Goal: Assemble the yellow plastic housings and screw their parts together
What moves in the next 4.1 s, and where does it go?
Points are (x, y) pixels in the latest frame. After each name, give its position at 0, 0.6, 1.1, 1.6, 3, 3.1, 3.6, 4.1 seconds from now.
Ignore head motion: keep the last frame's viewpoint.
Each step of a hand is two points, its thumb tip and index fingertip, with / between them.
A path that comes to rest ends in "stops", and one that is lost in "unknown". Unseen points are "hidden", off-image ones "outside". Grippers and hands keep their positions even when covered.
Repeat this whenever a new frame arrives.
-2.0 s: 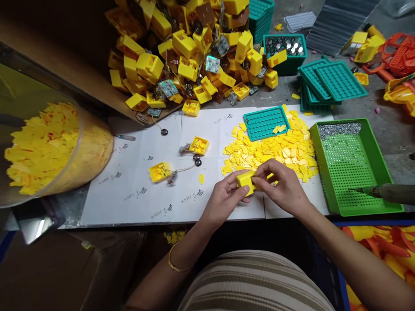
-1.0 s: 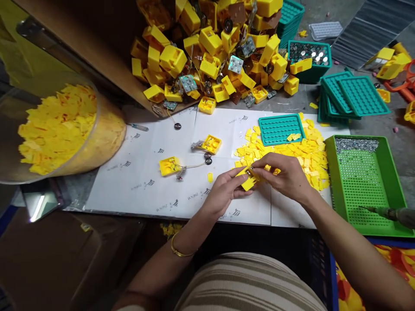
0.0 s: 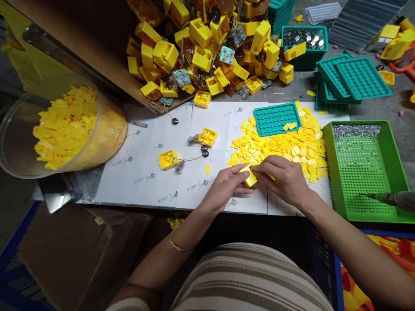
closed yellow plastic housing: (250, 176) (249, 178) (249, 180) (250, 184) (250, 191) (251, 192) (257, 189) (266, 188)
small yellow battery cover: hidden hidden hidden hidden hidden (275, 178) (280, 186) (272, 187)
left hand: (252, 173)/(255, 167) (250, 174)/(256, 168) (250, 176)/(256, 170) (256, 185)/(258, 173) (255, 185)/(252, 180) (255, 186)/(251, 180) (251, 179)/(259, 177) (259, 180)/(267, 177)
right hand: (257, 172)/(255, 173) (258, 173)/(255, 174) (258, 176)/(255, 178) (259, 182)/(260, 186) (273, 179)/(277, 178) (272, 178)/(275, 178) (283, 187)/(274, 181) (276, 191)/(276, 185)

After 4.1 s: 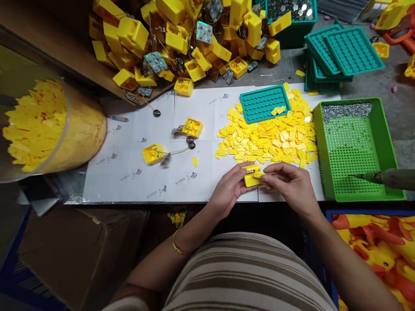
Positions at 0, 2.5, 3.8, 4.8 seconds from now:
closed yellow plastic housing: (253, 176) (297, 182) (296, 180) (273, 206)
grey electric screwdriver: (396, 179) outside outside hidden
left hand: (246, 168)/(255, 165) (306, 178)/(301, 176) (307, 177)/(303, 176) (268, 202)/(269, 195)
right hand: (262, 178)/(263, 172) outside outside unknown

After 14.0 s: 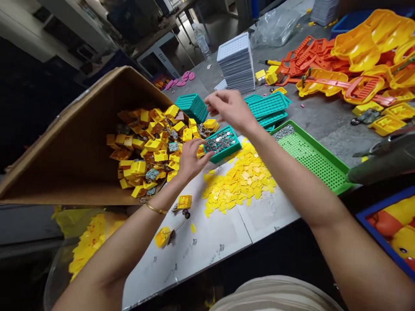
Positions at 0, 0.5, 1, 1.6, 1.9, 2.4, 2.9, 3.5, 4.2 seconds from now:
teal tray stack with button batteries: (222, 144) (229, 144) stops
left hand: (214, 152)/(208, 144) (234, 148)/(227, 133) stops
right hand: (210, 107)/(208, 117) (257, 218)/(253, 225) (258, 219)/(256, 228) (258, 221)/(257, 230) stops

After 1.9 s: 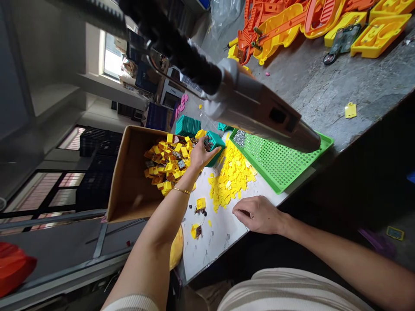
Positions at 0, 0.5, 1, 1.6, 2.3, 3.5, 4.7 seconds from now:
teal tray stack with button batteries: (213, 147) (213, 148) (213, 148) (213, 148) (213, 147) (203, 149) (203, 149)
open yellow housing with wired circuit board and speaker: (201, 204) (201, 204) (201, 204) (201, 204) (201, 204) (201, 204) (228, 237)
left hand: (220, 148)/(208, 138) (218, 148)/(209, 138) (218, 148)/(209, 138) (220, 149)/(208, 138) (219, 148)/(207, 138) (188, 239)/(193, 235) (207, 237)/(212, 229)
right hand: (237, 213)/(238, 220) (237, 213)/(238, 221) (236, 213)/(238, 221) (236, 213)/(238, 221) (237, 214)/(240, 221) (201, 211)/(201, 209) (199, 220)/(202, 219)

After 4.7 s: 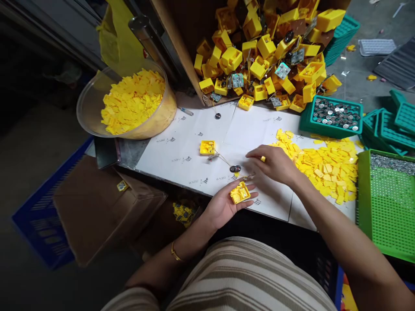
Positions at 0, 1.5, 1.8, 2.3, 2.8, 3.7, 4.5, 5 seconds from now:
open yellow housing with wired circuit board and speaker: (240, 194) (273, 203) (274, 204) (286, 200) (282, 200) (283, 200) (278, 203) (282, 199)
left hand: (240, 182)/(248, 180) (281, 197)/(284, 193) (277, 197)/(283, 199) (290, 196)/(298, 192) (292, 198)/(294, 189) (300, 211)/(295, 193) (297, 204)/(290, 200) (287, 198)/(289, 190)
right hand: (252, 162)/(248, 161) (299, 216)/(297, 211) (303, 217)/(299, 211) (309, 204)/(305, 201) (297, 208)/(296, 203) (311, 211)/(302, 206) (315, 200)/(304, 196) (303, 213)/(299, 208)

